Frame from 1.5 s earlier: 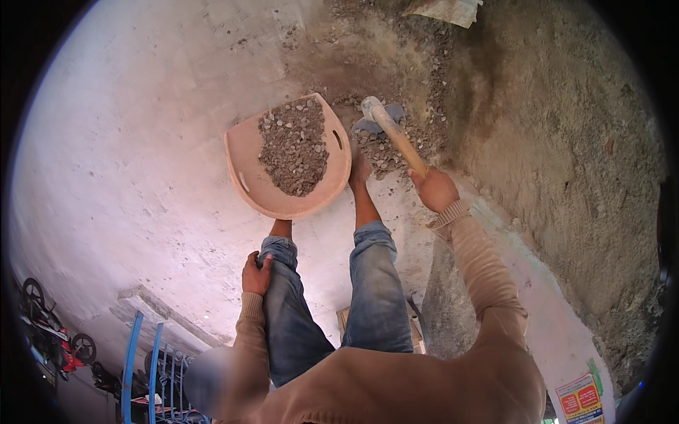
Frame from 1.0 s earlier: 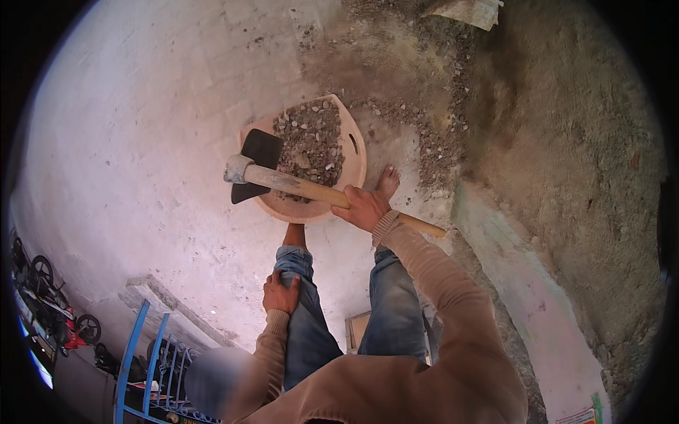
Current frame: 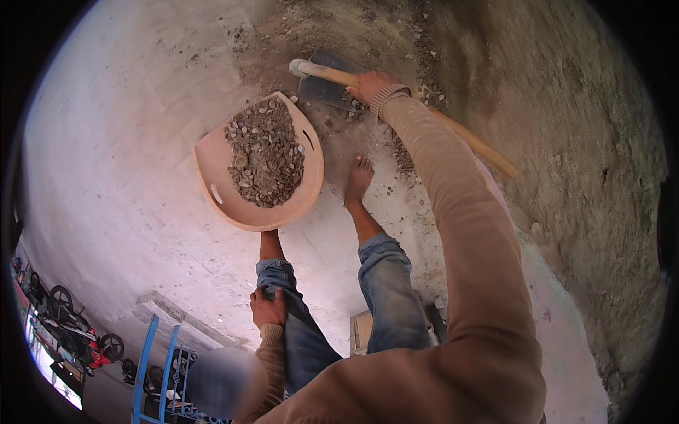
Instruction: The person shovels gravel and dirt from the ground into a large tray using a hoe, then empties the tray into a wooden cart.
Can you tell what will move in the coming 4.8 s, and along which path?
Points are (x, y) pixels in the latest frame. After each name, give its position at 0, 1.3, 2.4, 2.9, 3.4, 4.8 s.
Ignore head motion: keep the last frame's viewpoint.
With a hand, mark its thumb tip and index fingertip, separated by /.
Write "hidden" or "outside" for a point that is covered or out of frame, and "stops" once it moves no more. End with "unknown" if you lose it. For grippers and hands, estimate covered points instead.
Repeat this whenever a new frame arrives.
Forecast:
hoe with wooden handle: (342, 77) (423, 13) (430, 71) (433, 126) (405, 118) (416, 35)
left hand: (280, 290)/(263, 288) (262, 289)/(245, 286) (269, 286)/(254, 284) (271, 289)/(256, 288) (263, 286)/(247, 283) (299, 296)/(279, 296)
right hand: (351, 91)/(367, 89) (423, 31)/(435, 43) (435, 94)/(447, 108) (434, 137)/(445, 144) (410, 141)/(431, 149) (403, 35)/(417, 47)

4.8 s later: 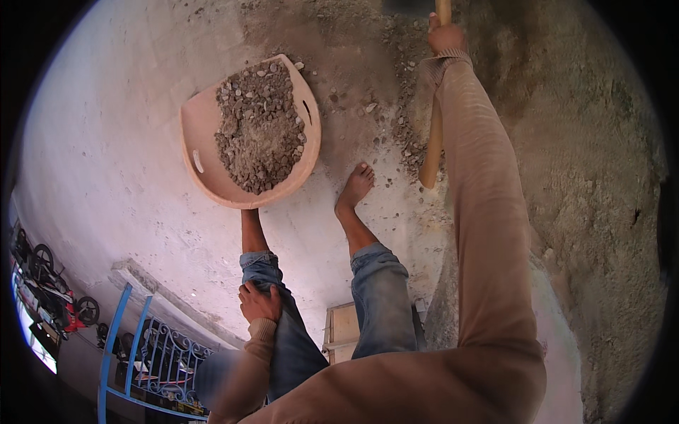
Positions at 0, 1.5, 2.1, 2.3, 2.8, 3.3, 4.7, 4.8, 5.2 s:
hoe with wooden handle: (443, 19) (359, 141) (337, 59) (371, 65) (340, 71) (381, 144) (430, 194) (433, 196) (423, 209)
left hand: (273, 288)/(251, 285) (243, 282)/(224, 274) (243, 284)/(224, 276) (246, 284)/(224, 276) (247, 287)/(224, 281) (245, 285)/(222, 278) (231, 277)/(211, 270) (233, 277)/(213, 270) (223, 274)/(205, 266)
right hand: (429, 16)/(442, 32) (382, 223)/(403, 224) (352, 112)/(364, 106) (374, 108)/(382, 106) (351, 104)/(351, 102) (399, 161)/(401, 159) (443, 214)/(443, 215) (444, 214)/(443, 215) (434, 231)/(435, 232)

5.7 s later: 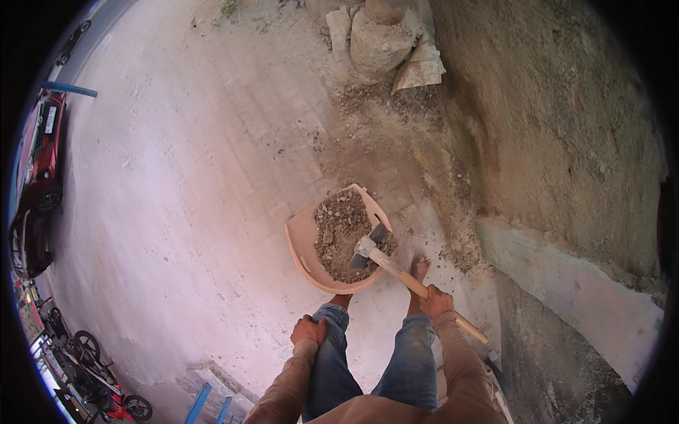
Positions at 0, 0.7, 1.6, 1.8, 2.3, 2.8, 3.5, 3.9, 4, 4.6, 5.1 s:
hoe with wooden handle: (395, 269) (465, 286) (502, 281) (508, 265) (463, 265) (439, 194) (428, 198) stops
large peach plastic tray: (338, 240) (338, 240) (338, 240) (338, 240) (338, 240) (338, 240) (342, 244) (341, 240) (343, 242) (390, 319) (459, 395)
left hand: (326, 319)/(312, 318) (330, 327)/(315, 319) (523, 279)/(529, 268) (531, 274)/(537, 262) (415, 337)/(411, 332) (343, 295)/(345, 295) (301, 259)/(298, 265) (304, 247)/(308, 261) (310, 248)/(312, 262) (398, 320)/(393, 317) (503, 394)/(495, 394)
right hand: (426, 295)/(433, 292) (447, 301)/(449, 305) (490, 296)/(487, 297) (497, 279)/(495, 280) (444, 267)/(443, 271) (429, 208)/(432, 212) (389, 196)/(398, 187) (378, 210)/(380, 224) (386, 222)/(385, 234) (423, 346)/(406, 344) outside/(434, 422)

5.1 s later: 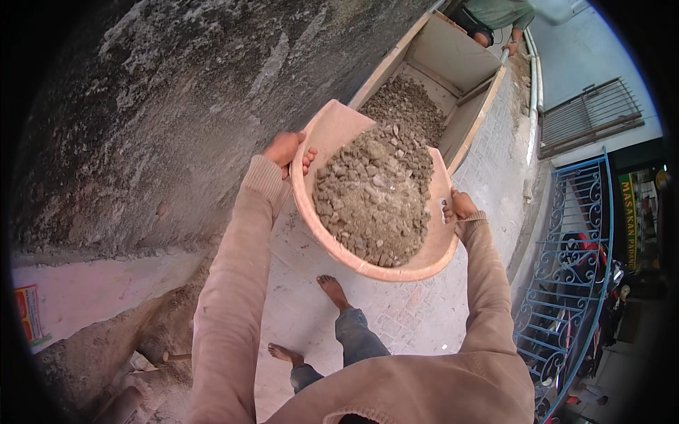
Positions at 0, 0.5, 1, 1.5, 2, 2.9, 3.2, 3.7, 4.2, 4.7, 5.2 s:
large peach plastic tray: (376, 196) (383, 218) (361, 255) (375, 217) (370, 180) (392, 151) (403, 142) (421, 109) (385, 165) (409, 128) (402, 139)
left hand: (310, 155)/(318, 170) (314, 167)/(322, 169) (293, 264)/(288, 246) (322, 220)/(319, 199) (353, 141)/(347, 146) (372, 113)/(373, 112) (381, 103)/(382, 102) (397, 79)/(396, 81) (359, 132)/(358, 135) (387, 97)/(382, 97) (380, 114)/(376, 117)
right hand: (450, 195)/(443, 208) (462, 215)/(452, 218) (449, 221)/(439, 221) (445, 245)/(443, 226) (418, 209)/(418, 207) (437, 167)/(436, 163) (448, 148)/(446, 145) (462, 132)/(460, 130) (428, 185)/(427, 182) (447, 138)/(447, 137) (449, 150)/(450, 147)

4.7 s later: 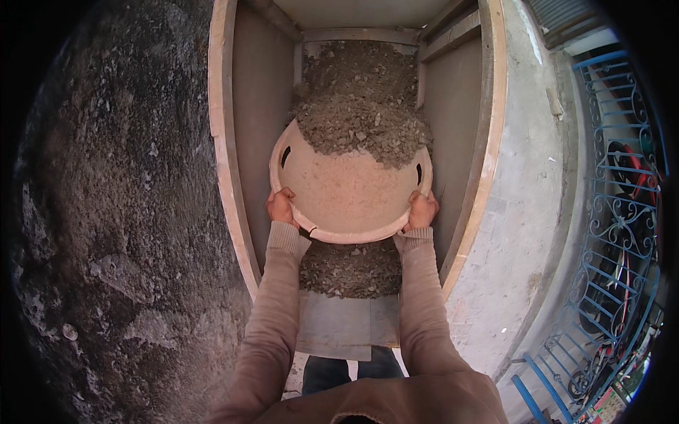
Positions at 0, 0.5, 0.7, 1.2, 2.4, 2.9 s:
large peach plastic tray: (351, 182) (347, 228) (353, 263) (355, 136) (355, 302) (354, 217)
left hand: (288, 192)/(284, 182) (292, 260)/(292, 246) (300, 301)/(301, 290) (295, 184)/(294, 174) (303, 315)/(314, 296) (282, 229)/(287, 214)
right hand: (412, 194)/(412, 180) (418, 250)/(419, 230) (414, 281)/(419, 260) (432, 168)/(436, 149) (427, 278)/(424, 275) (445, 216)/(439, 204)

